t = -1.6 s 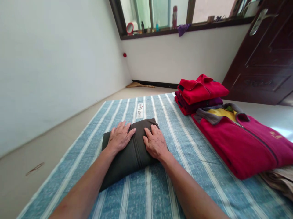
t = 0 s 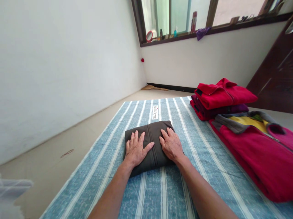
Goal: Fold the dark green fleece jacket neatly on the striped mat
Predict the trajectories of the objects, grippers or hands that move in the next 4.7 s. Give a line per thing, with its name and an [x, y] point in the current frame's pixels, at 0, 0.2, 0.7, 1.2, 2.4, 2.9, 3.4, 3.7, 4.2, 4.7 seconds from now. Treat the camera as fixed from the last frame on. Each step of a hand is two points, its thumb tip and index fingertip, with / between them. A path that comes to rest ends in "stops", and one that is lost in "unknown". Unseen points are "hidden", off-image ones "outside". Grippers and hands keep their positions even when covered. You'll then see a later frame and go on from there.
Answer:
left hand: [152, 142]/[143, 134] [152, 142]/[143, 134] [149, 146]/[140, 138] [149, 146]/[141, 139] [149, 146]/[141, 138] [154, 136]/[140, 131] [154, 138]/[141, 131] [152, 140]/[141, 132] [145, 137]/[139, 131] [145, 137]/[139, 131]
right hand: [161, 138]/[161, 130] [161, 138]/[161, 130] [161, 138]/[161, 131] [161, 139]/[161, 132] [161, 139]/[161, 132] [161, 139]/[161, 132] [156, 136]/[156, 129] [148, 133]/[150, 128] stops

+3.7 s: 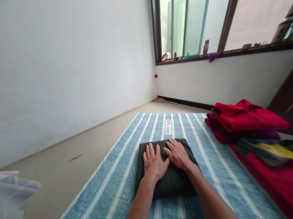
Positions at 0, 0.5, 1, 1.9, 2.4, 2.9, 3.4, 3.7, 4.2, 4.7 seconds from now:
left hand: [168, 156]/[157, 146] [161, 152]/[154, 144] stops
right hand: [164, 148]/[166, 142] [164, 148]/[166, 142] [165, 149]/[167, 142] [187, 138]/[185, 136] [185, 142]/[184, 138] [183, 140]/[182, 139] [184, 139]/[184, 138] stops

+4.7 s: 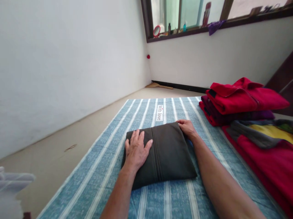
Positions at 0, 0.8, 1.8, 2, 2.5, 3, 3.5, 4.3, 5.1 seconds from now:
left hand: [149, 140]/[143, 132] [168, 146]/[161, 134] [168, 148]/[160, 135] [168, 149]/[159, 135] unknown
right hand: [176, 126]/[174, 125] [177, 125]/[174, 123] [176, 126]/[173, 124] [175, 125]/[173, 124] [175, 125]/[172, 124] [175, 125]/[172, 124] [175, 119]/[174, 125] [172, 124]/[173, 124] [172, 124]/[173, 124]

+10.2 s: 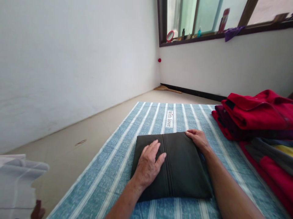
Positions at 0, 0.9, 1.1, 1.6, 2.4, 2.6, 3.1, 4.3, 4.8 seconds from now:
left hand: [164, 155]/[161, 144] [146, 145]/[142, 138] [146, 145]/[143, 138] [135, 175]/[135, 178] [131, 204]/[131, 208] [131, 201]/[131, 207] [133, 206]/[134, 203] [135, 188]/[133, 184] [136, 189]/[132, 178]
right hand: [185, 133]/[185, 134] [186, 133]/[186, 134] [186, 133]/[186, 134] [187, 134]/[187, 135] [205, 183]/[205, 187] [205, 182]/[209, 190] [206, 181]/[210, 190] [206, 178]/[209, 187] [191, 198]/[188, 186]

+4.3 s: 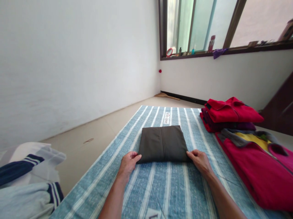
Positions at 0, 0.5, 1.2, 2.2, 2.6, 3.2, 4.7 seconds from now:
left hand: [142, 155]/[139, 155] [142, 154]/[139, 151] [145, 156]/[144, 150] [161, 155]/[166, 149] [165, 159]/[166, 149] [164, 157]/[166, 149] [164, 156]/[166, 149]
right hand: [187, 152]/[190, 159] [176, 158]/[174, 152] [168, 159]/[164, 149] [170, 157]/[165, 148] [170, 157]/[165, 149] stops

